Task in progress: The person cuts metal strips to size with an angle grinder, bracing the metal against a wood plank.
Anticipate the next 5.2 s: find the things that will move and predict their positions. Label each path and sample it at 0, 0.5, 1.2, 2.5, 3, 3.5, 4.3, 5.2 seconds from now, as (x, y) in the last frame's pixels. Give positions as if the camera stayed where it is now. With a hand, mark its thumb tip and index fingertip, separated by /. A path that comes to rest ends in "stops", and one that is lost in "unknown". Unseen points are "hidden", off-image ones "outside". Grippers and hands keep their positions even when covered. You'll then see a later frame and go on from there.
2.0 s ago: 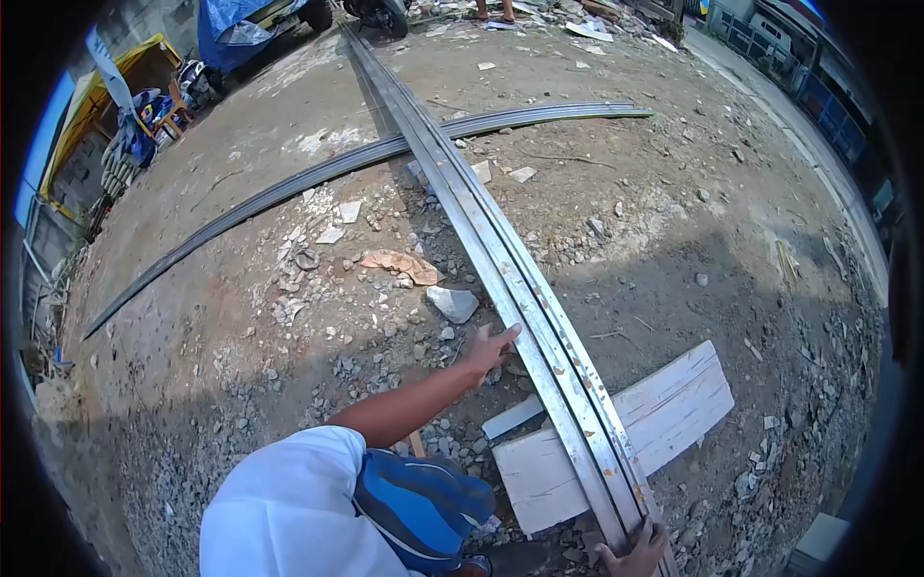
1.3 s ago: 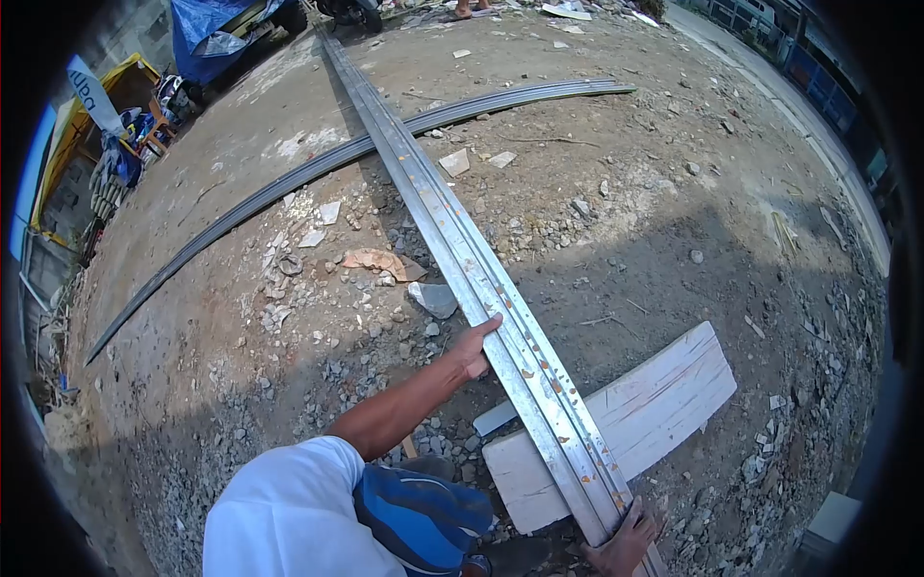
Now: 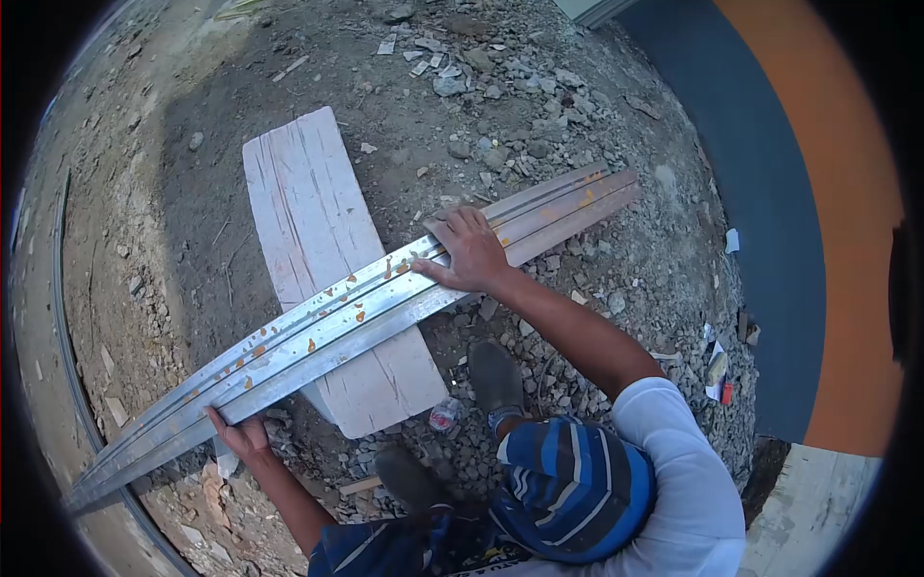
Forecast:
long plain metal strip: (368, 336) (367, 324) (448, 337) (335, 395) (376, 380) (524, 307) stops
bundle of rust-spotted metal strips: (354, 303) (350, 278) (380, 240) stops
left hand: (205, 406)/(213, 387) (202, 407)/(209, 383) (223, 474)/(238, 450) (379, 492)/(370, 476) (367, 493)/(355, 481) (307, 483)/(295, 464) (236, 432)/(220, 405) (389, 287)/(366, 248)
right hand: (415, 271)/(433, 223) (462, 294)/(442, 266) (631, 247)/(637, 228) (516, 317)/(511, 289) (540, 328)/(568, 284) (576, 413)/(594, 392) (717, 368)/(716, 369) (733, 388)/(736, 390)

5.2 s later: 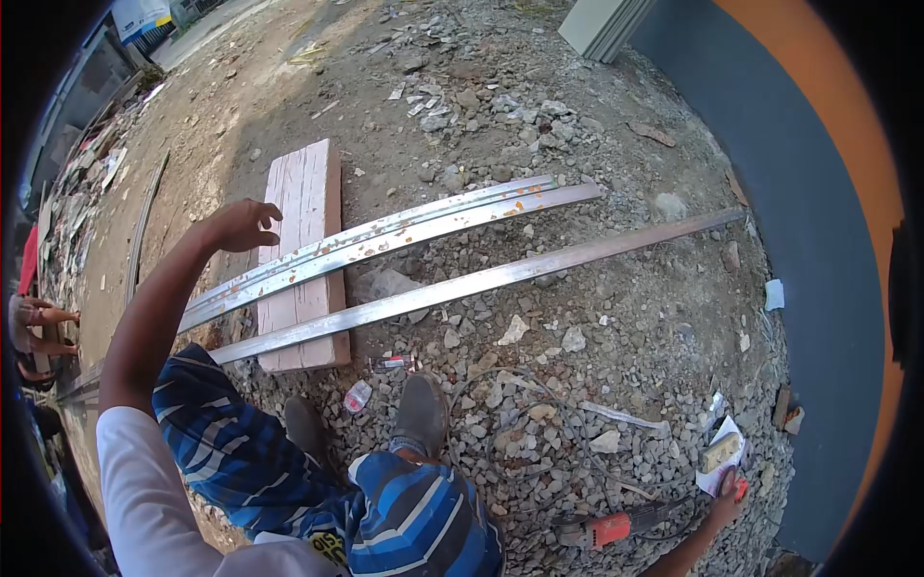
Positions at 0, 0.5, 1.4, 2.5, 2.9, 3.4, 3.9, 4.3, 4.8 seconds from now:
red tape measure: (739, 490) (486, 375) (412, 370) (247, 349) hidden hidden hidden hidden (273, 336)
left hand: (273, 240)/(275, 218) (497, 388)/(513, 341) (404, 359)/(420, 311) (270, 349)/(268, 355) (370, 315)/(363, 322) (314, 324)/(307, 330) (306, 328)/(299, 337) stops
right hand: (737, 484)/(746, 487) (515, 379)/(507, 365) (415, 353)/(408, 352) (688, 307)/(682, 307) (490, 283)/(479, 298) (587, 250)/(577, 260) (583, 248)/(578, 259) stops

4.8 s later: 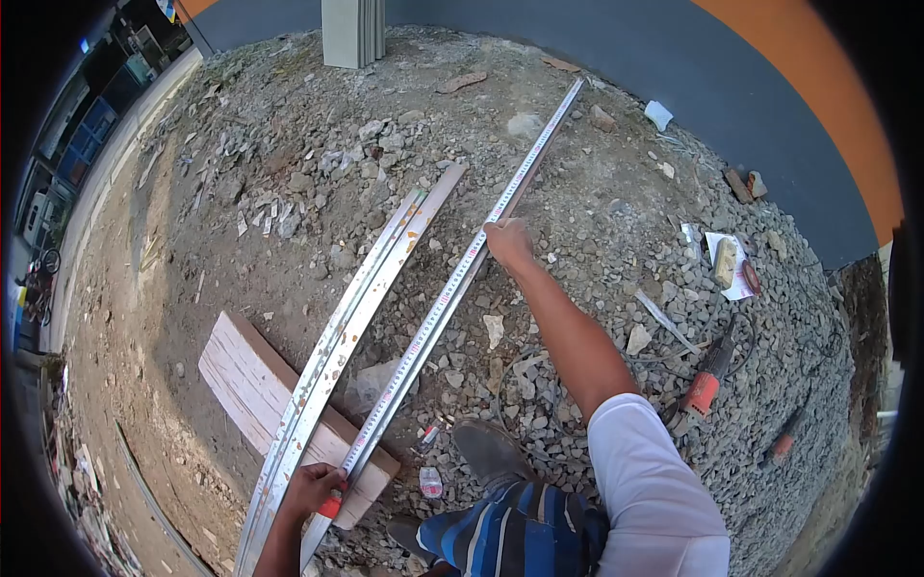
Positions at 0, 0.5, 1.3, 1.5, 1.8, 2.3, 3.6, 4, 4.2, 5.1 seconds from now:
long plain metal strip: (413, 369) (412, 383) (374, 437) (391, 416) (379, 420) (377, 423) (467, 343) stops
red tape measure: (329, 503) (325, 507) (330, 504) (351, 484) (347, 495) (351, 502) (328, 496) (326, 497) (312, 487) (324, 497)
left hand: (342, 474)/(343, 485) (337, 478)/(338, 489) (344, 469)/(341, 480) (363, 447)/(360, 458) (358, 459)/(354, 471) (353, 467)/(350, 477) (343, 471)/(338, 474) (343, 475)/(339, 482) (330, 463)/(335, 471) (340, 471)/(335, 482)
right hand: (486, 226)/(489, 237) (456, 297)/(453, 316) (447, 307)/(415, 347) (486, 250)/(452, 289) (469, 249)/(447, 284) (477, 259)/(449, 284) (657, 461)/(669, 461) (703, 511)/(700, 518) (679, 549)/(674, 555) (683, 517)/(688, 528)

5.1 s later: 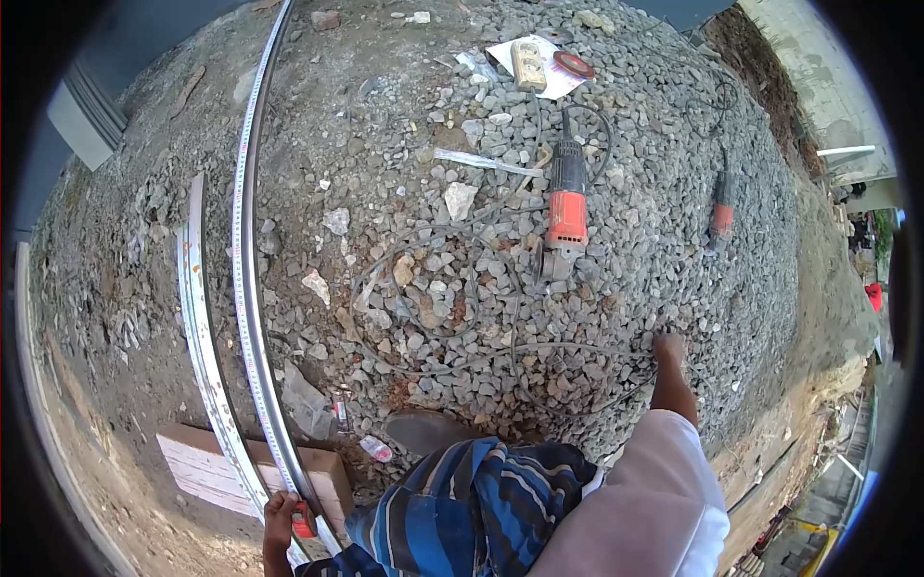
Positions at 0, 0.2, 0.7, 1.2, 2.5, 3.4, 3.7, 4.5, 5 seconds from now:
red and black angle grinder: (567, 211) (567, 211) (567, 211) (567, 211) (523, 262) (223, 504) (203, 568) (228, 561) (256, 566)
left hand: (293, 495)/(297, 506) (290, 494)/(294, 503) (293, 496)/(297, 505) (278, 496)/(280, 499) (303, 503)/(256, 484) (215, 511)/(208, 479) outside/(197, 557) (228, 570)/(225, 570) (240, 566)/(250, 555)
right hand: (653, 338)/(667, 345) (668, 320)/(675, 327) (550, 290)/(552, 273) (572, 265)/(578, 241) (541, 299)/(516, 235) (594, 88)/(607, 99) (553, 48)/(563, 44) (542, 45)/(534, 41) (535, 49)/(524, 46)

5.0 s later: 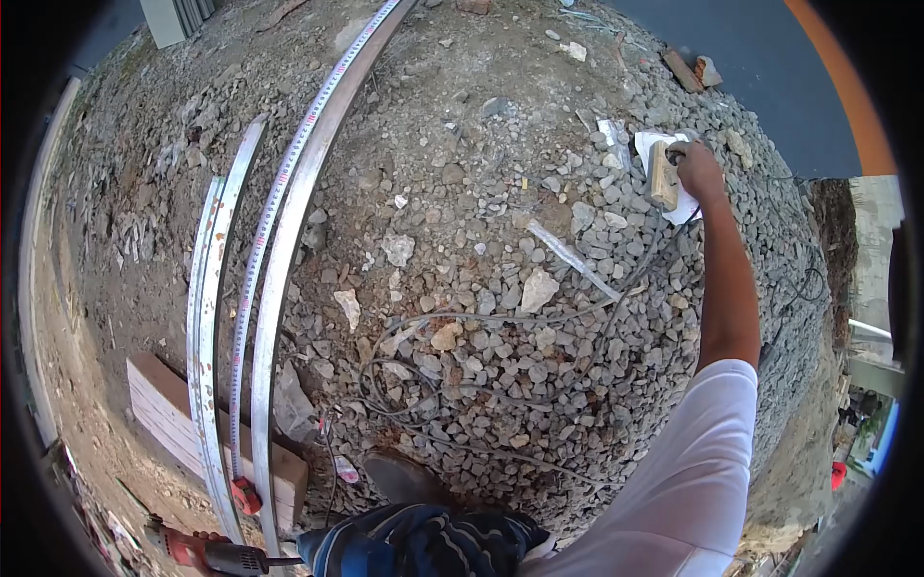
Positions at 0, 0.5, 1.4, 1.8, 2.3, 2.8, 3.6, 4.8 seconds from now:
red and black angle grinder: (202, 551) (200, 565) hidden outside outside outside (165, 546) (178, 550)
beige power strip: (663, 175) (663, 175) (663, 175) (663, 175) (663, 175) (663, 175) (663, 175) (636, 439)
right hand: (682, 160)/(672, 150) (677, 148)/(679, 144) (378, 441)/(384, 410) (425, 473)/(421, 465) (742, 548)/(749, 539) (492, 429)/(513, 401) (669, 574)/(671, 571) (650, 480)/(647, 480)

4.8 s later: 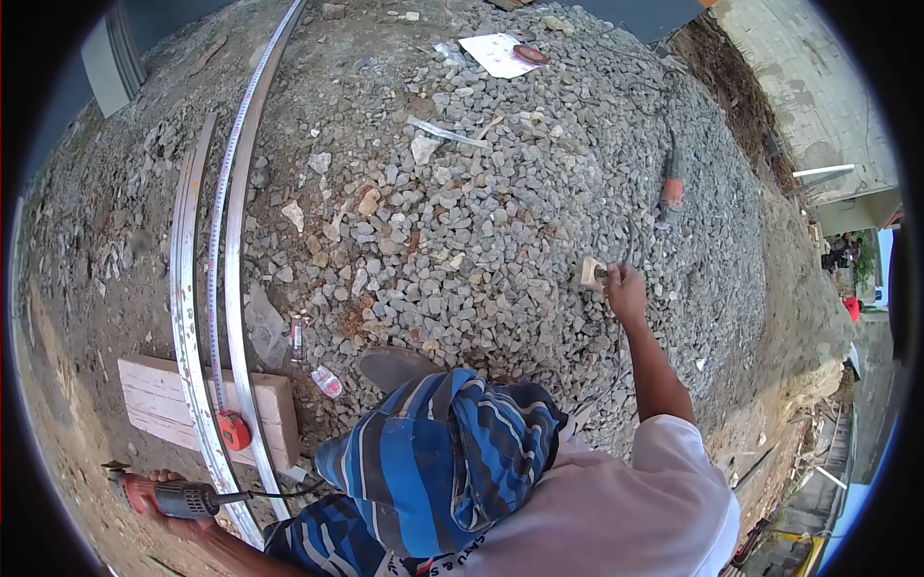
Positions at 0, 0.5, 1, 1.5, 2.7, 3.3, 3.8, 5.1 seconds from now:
long plain metal strip: (232, 296) (232, 296) (232, 296) (232, 296) (232, 296) (232, 296) (232, 296) (258, 387)
red and black angle grinder: (162, 496) (159, 484) (149, 495) (169, 468) (244, 214) (280, 281) (298, 254) (331, 250)
beige power strip: (593, 273) (578, 271) (685, 241) hidden hidden hidden hidden hidden
left hand: (146, 497)/(134, 470) (144, 485)/(151, 462) (133, 502)/(135, 476) (157, 467)/(159, 444) (320, 424)/(303, 408) (310, 303)/(311, 300) (331, 294)/(329, 288) (226, 367)/(213, 370)
right hand: (608, 266)/(610, 274) (589, 263)/(590, 272) (703, 239)/(692, 240) (220, 496)/(193, 429) (273, 238)/(238, 188) (282, 256)/(260, 269) (316, 226)/(293, 241) (318, 254)/(325, 250)

